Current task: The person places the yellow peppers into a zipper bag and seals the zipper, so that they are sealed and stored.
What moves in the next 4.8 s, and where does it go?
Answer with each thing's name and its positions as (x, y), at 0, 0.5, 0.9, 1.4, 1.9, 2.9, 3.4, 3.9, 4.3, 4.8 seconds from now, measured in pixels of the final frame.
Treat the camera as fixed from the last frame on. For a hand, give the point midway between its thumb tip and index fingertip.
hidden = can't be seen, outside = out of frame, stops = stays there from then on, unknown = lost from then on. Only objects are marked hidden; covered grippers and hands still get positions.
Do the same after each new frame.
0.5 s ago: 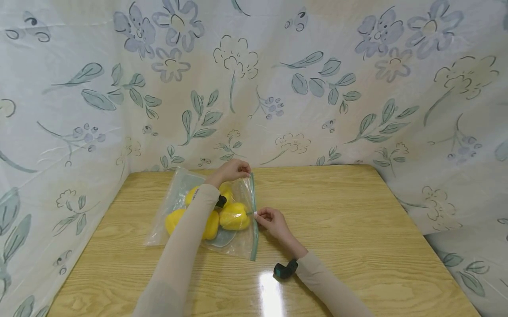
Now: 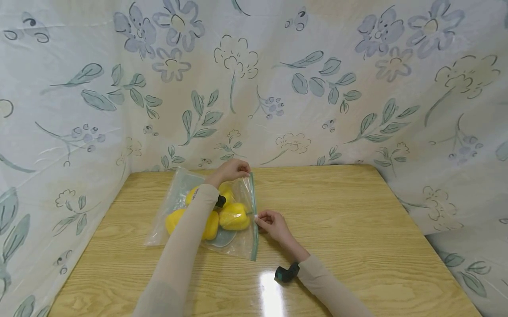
right hand: (257, 222) (258, 224) (258, 228) (258, 231) (259, 234) (256, 243) (257, 242) (256, 244) (257, 242) (261, 239)

